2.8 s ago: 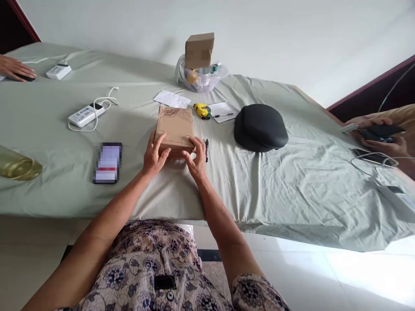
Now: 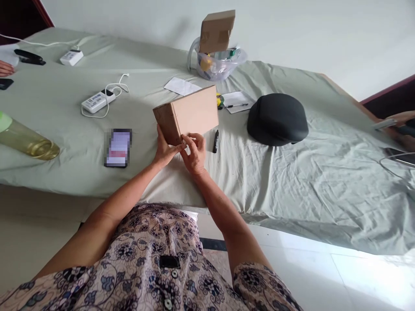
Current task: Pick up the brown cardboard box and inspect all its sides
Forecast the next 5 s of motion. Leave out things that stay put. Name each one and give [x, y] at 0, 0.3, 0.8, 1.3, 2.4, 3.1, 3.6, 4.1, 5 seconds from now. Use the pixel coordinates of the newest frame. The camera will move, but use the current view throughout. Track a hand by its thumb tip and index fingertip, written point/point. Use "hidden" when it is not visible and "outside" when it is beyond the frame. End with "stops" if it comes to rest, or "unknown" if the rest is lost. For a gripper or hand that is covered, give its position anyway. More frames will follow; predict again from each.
brown cardboard box with black scribbles: [187, 114] [187, 116] [194, 116] [193, 118] [180, 122] [180, 119] [189, 120] [195, 116] [198, 120]
left hand: [186, 144]/[159, 121] [187, 143]/[163, 119] [178, 139]/[165, 117] [154, 126]/[159, 118] unknown
right hand: [181, 145]/[180, 135] [180, 145]/[179, 136] [204, 137]/[208, 132] [216, 136]/[219, 127] [197, 142]/[198, 134] [207, 140]/[202, 133] [203, 146]/[205, 134] [181, 150]/[185, 139] [186, 149]/[193, 137]

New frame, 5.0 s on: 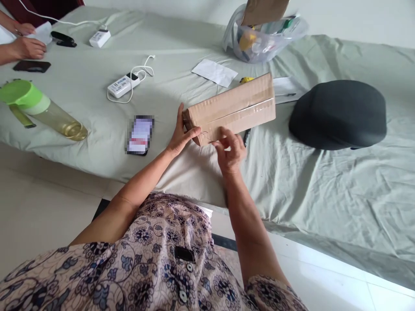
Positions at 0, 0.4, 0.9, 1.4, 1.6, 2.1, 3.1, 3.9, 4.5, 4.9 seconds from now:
brown cardboard box with black scribbles: [230, 110] [235, 116] [232, 106] [233, 104] [241, 99] [238, 97] [221, 115] [226, 111] [206, 104] [216, 113]
left hand: [197, 128]/[182, 101] [198, 129]/[188, 101] [193, 128]/[192, 110] [204, 128]/[192, 104] [230, 139]/[220, 93] [238, 133]/[232, 107] [204, 148]/[197, 116] [208, 133]/[214, 117] [176, 115]/[183, 101] [186, 117]/[190, 124]
right hand: [210, 143]/[219, 129] [268, 135]/[276, 125] [265, 136]/[269, 124] [260, 137]/[261, 130] [254, 137]/[254, 129] [244, 139]/[239, 130] [245, 137]/[237, 131] [235, 141]/[238, 136] [216, 139]/[223, 125] [230, 136]/[234, 125]

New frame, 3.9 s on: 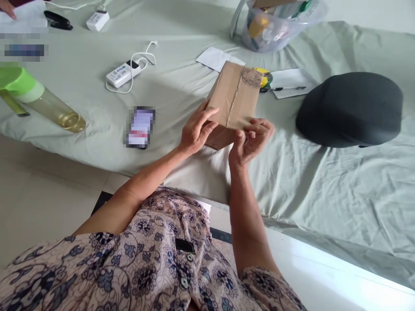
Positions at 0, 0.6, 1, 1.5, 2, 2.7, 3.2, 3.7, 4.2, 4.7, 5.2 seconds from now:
brown cardboard box with black scribbles: [231, 102] [210, 94] [220, 105] [214, 104] [217, 100] [226, 111] [219, 106] stops
left hand: [211, 126]/[218, 109] [177, 106]/[185, 91] [188, 109]/[192, 116] [189, 109]/[179, 94] [214, 131]/[209, 111] [202, 123]/[211, 113] [198, 117]/[193, 97] [206, 123]/[202, 102] stops
right hand: [239, 134]/[243, 129] [218, 132]/[227, 117] [234, 129]/[238, 117] [214, 138]/[217, 121] [213, 135]/[210, 122] [257, 122]/[266, 118] [244, 125]/[241, 134] [227, 131]/[238, 139] [220, 142]/[229, 138] [230, 132]/[238, 137] [246, 135]/[249, 141]

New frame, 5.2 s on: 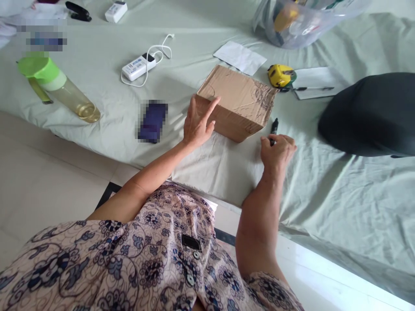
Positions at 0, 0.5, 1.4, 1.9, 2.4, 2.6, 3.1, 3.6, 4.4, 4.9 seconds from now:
brown cardboard box with black scribbles: [236, 102] [235, 102] [237, 102] [238, 105] [249, 92] [256, 88] [246, 91] [239, 92] [241, 93] [243, 92]
thick black marker: [274, 131] hidden hidden hidden hidden [277, 132] [277, 132] [277, 132] [272, 129] [292, 122]
left hand: [218, 119]/[215, 99] [218, 118]/[215, 99] [232, 135]/[233, 110] [226, 131]/[229, 107] [217, 116]/[219, 94] [214, 109]/[217, 97] [214, 113]/[217, 108] [219, 107]/[222, 86] [222, 117]/[221, 90] [219, 127]/[214, 113]
right hand: [262, 135]/[265, 141] [256, 129]/[266, 114] [263, 125]/[257, 120] [274, 122]/[266, 126] [260, 121]/[278, 108] [228, 129]/[276, 105] [229, 131]/[253, 110] [228, 133]/[245, 113] [264, 130]/[268, 123] [267, 125]/[285, 118]

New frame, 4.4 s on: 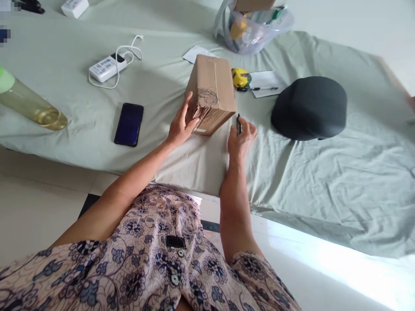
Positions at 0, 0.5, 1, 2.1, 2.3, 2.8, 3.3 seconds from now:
thick black marker: [239, 125] [253, 119] [212, 131] [242, 119] [240, 118] [242, 120] [248, 118]
left hand: [196, 117]/[193, 92] [195, 127]/[189, 114] [193, 127]/[188, 113] [180, 120]/[171, 100] [143, 113]/[136, 98] [119, 118]/[120, 123] [128, 118]/[127, 116]
right hand: [233, 126]/[235, 120] [235, 123]/[247, 116] [201, 133]/[201, 130] [226, 126]/[232, 122] [228, 125]/[232, 120] [238, 121]/[244, 113] [256, 117]/[263, 106]

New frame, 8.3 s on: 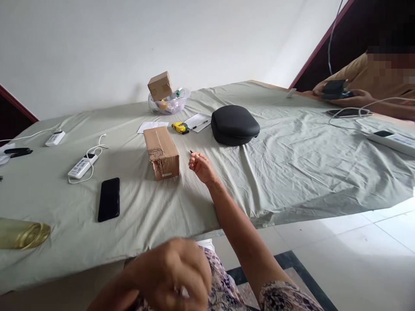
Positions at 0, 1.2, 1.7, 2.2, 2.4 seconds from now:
brown cardboard box with black scribbles: [161, 152] [161, 157] [162, 159] [157, 162] [158, 164]
left hand: [212, 291]/[202, 295] [150, 171]/[146, 166] [161, 175]/[150, 168] [144, 173]/[140, 167] [141, 174]/[139, 166]
right hand: [194, 154]/[191, 156] [172, 173]/[176, 158] [169, 174]/[178, 161] [174, 174]/[171, 164] [172, 179]/[172, 160]

